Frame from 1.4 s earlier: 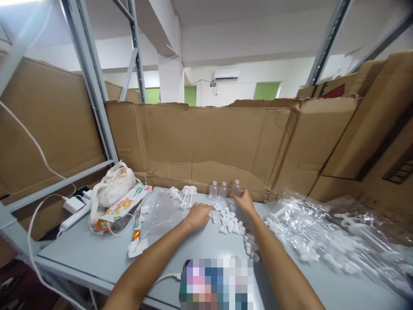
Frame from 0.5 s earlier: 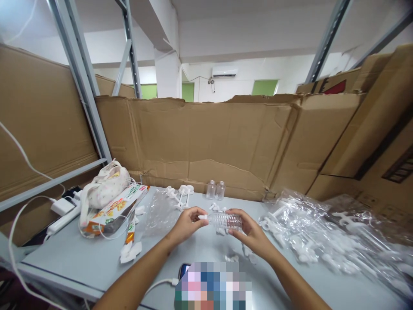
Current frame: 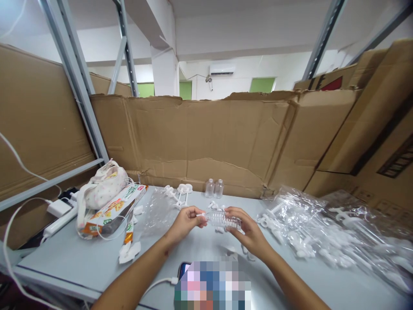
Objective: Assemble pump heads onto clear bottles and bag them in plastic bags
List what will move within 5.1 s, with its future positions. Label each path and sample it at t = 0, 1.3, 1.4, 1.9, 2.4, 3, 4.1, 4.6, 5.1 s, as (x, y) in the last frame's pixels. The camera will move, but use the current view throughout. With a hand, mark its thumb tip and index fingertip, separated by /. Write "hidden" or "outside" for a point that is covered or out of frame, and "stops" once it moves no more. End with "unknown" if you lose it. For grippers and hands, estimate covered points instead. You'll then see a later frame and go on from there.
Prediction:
white pump head: (180, 193) (180, 193) (180, 193) (180, 193) (180, 193) (180, 193) (211, 213) (210, 217) (210, 225)
left hand: (208, 218)/(204, 217) (209, 230)/(206, 221) (209, 232)/(208, 215) (206, 228)/(205, 222) (203, 228)/(205, 223) (217, 240)/(214, 232) (195, 212)/(203, 209) (205, 228)/(208, 210) (204, 224)/(204, 223)
right hand: (229, 227)/(226, 217) (226, 221)/(225, 225) (226, 221)/(226, 223) (223, 226)/(225, 223) (220, 234)/(221, 224) (221, 231)/(221, 217) (228, 222)/(228, 207) (223, 229)/(223, 216) (222, 234)/(220, 225)

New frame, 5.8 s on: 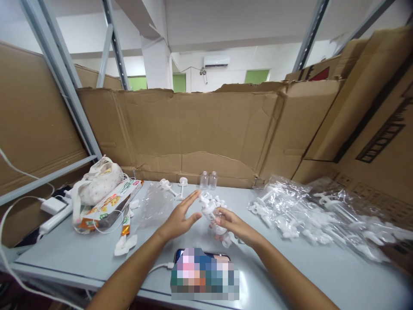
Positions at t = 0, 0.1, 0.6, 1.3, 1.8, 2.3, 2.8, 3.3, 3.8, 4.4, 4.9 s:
clear ribbed bottle: (217, 224) (217, 224) (217, 230) (210, 222) (206, 219) (198, 216) (191, 229) (189, 226) (198, 214) (196, 248) (199, 255)
white pump head: (209, 208) (209, 207) (213, 211) (221, 209) (218, 209) (213, 214) (205, 229) (206, 235) (221, 212) (217, 236) (212, 235)
clear plastic bag: (154, 207) (154, 207) (154, 207) (157, 208) (161, 209) (163, 210) (162, 211) (168, 214) (195, 218) (203, 245) (206, 255)
white nozzle cap: hidden hidden (222, 253) (197, 231) hidden hidden hidden hidden hidden hidden hidden
left hand: (199, 212)/(200, 191) (199, 211)/(201, 192) (182, 209)/(186, 194) (154, 229)/(159, 223) (173, 227)/(173, 234) (171, 230)/(170, 240) (167, 228)/(169, 232) (177, 217)/(178, 220) (195, 251)/(202, 204) (195, 222)/(197, 226) (202, 215)/(199, 217)
right hand: (215, 218)/(212, 218) (215, 220)/(211, 218) (221, 225)/(208, 215) (220, 221)/(216, 206) (213, 221)/(211, 204) (215, 225)/(209, 206) (216, 226)/(200, 219) (215, 245)/(197, 221) (243, 208)/(208, 199) (230, 199)/(210, 193) (225, 219)/(216, 214)

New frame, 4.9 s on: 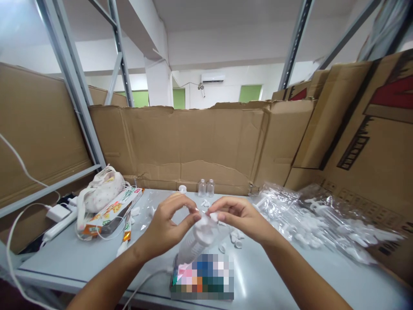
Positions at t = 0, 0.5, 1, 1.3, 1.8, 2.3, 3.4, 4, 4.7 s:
clear ribbed bottle: (196, 246) (193, 251) (235, 220) (259, 223) (260, 222) (251, 224) (230, 224) (236, 228) (236, 235)
white pump head: (206, 229) (198, 234) (241, 201) (256, 201) (257, 202) (248, 205) (226, 207) (226, 209) (220, 219)
clear plastic bag: (199, 236) (196, 232) (240, 199) (254, 210) (255, 209) (245, 212) (226, 211) (223, 215) (227, 229)
white nozzle cap: hidden hidden hidden (264, 251) (265, 249) (256, 249) (236, 244) hidden hidden
handful of small white nozzles: (236, 238) (236, 238) (237, 236) (238, 236) (240, 237) (230, 238) hidden (197, 214) (191, 208)
left hand: (198, 213)/(196, 216) (194, 199)/(192, 201) (197, 182)/(198, 181) (240, 252)/(242, 229) (241, 245)/(240, 239) (232, 244)/(229, 242) (222, 247)/(221, 240) (204, 212)/(203, 217) (199, 204)/(200, 205)
right hand: (217, 216)/(210, 213) (228, 225)/(210, 196) (246, 201)/(242, 186) (260, 192)/(253, 190) (261, 193)/(254, 192) (250, 197)/(247, 196) (228, 200)/(221, 200) (226, 204)/(219, 195) (223, 221)/(216, 209)

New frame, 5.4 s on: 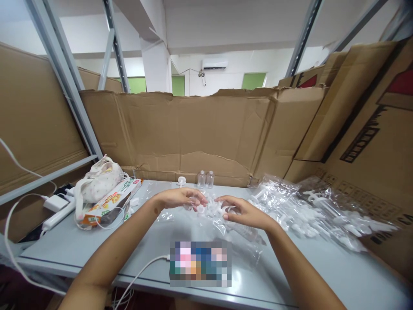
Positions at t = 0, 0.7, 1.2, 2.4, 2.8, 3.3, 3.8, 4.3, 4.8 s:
clear ribbed bottle: (236, 226) (237, 224) (241, 211) (252, 212) (252, 213) (247, 212) (246, 214) stops
white pump head: (221, 211) (220, 209) (235, 187) (251, 192) (251, 193) (247, 193) (244, 195) stops
clear plastic bag: (228, 220) (228, 217) (230, 196) (242, 199) (242, 198) (237, 198) (235, 200) stops
handful of small white nozzles: (200, 208) (213, 211) (229, 227) (240, 224) (239, 223) (236, 224) (236, 226) stops
left hand: (203, 204)/(207, 205) (209, 194)/(213, 193) (201, 189)/(202, 192) (212, 223)/(224, 219) (209, 214)/(216, 211) (210, 223)/(216, 219) (210, 217)/(216, 211) (210, 221)/(217, 218) (208, 218)/(215, 214)
right hand: (223, 216)/(215, 203) (225, 213)/(216, 198) (235, 189)/(234, 177) (248, 187)/(248, 185) (247, 188)/(248, 186) (244, 189)/(245, 187) (242, 190)/(243, 188) stops

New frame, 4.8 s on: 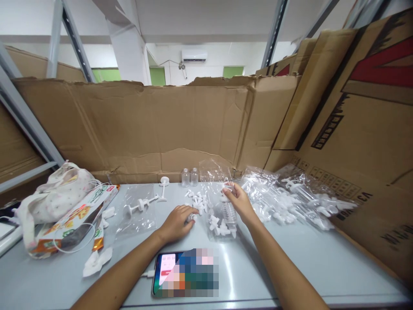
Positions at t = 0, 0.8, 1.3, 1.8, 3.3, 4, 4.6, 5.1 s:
clear ribbed bottle: (229, 213) (227, 220) (226, 223) (225, 223) (221, 221) (242, 205) (242, 203) (229, 210)
white pump head: (226, 193) (221, 198) (220, 200) (219, 201) (217, 202) (242, 185) (245, 182) (229, 190)
clear plastic bag: (218, 199) (215, 206) (214, 211) (213, 211) (210, 209) (232, 192) (236, 191) (222, 195)
handful of small white nozzles: (220, 227) (221, 238) (220, 242) (219, 243) (215, 240) (229, 219) (230, 215) (217, 221)
small white nozzle: (192, 218) (182, 185) (194, 178) (196, 184) hidden hidden hidden hidden
left hand: (192, 221)/(199, 216) (185, 187)/(184, 184) (192, 170)/(199, 175) (194, 171)/(205, 175) (187, 201)/(192, 197) (211, 234)/(218, 218) (214, 228)/(214, 219) (196, 234)/(200, 227)
right hand: (224, 188)/(224, 185) (220, 193)/(218, 187) (218, 197)/(214, 191) (217, 198)/(213, 190) (216, 197)/(214, 191) (239, 182)/(240, 181) (242, 181)/(244, 180) (228, 185)/(230, 183)

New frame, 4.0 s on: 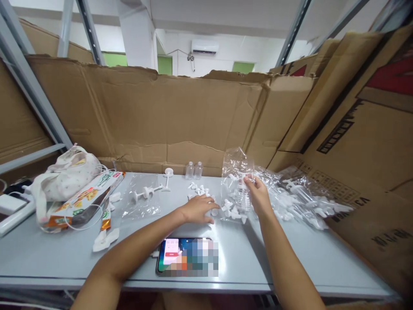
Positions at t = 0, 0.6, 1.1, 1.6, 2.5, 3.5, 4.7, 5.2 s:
clear ribbed bottle: (245, 200) (245, 197) (233, 203) (217, 206) (205, 204) (204, 205) (221, 188) (207, 200)
white pump head: (247, 181) (250, 178) (234, 184) (223, 190) (203, 186) (203, 188) (227, 173) (219, 198)
clear plastic bag: (236, 187) (240, 186) (226, 189) (214, 190) (200, 192) (200, 192) (223, 172) (203, 201)
handful of small white nozzles: (232, 211) (232, 208) (221, 213) (202, 213) (192, 216) (190, 215) hidden hidden
small white nozzle: hidden hidden hidden hidden hidden hidden (189, 211) (182, 190)
left hand: (213, 224)/(220, 210) (216, 218)/(216, 210) (199, 222)/(203, 217) (199, 224)/(200, 212) (191, 221)/(193, 208) (194, 226)/(196, 214) (189, 213)/(191, 214) (180, 186)/(181, 186)
right hand: (245, 177)/(245, 176) (248, 177)/(248, 176) (234, 180)/(235, 178) (225, 196)/(228, 180) (203, 206)/(208, 186) (202, 207)/(206, 187) (225, 190)/(234, 171) (220, 204)/(212, 187)

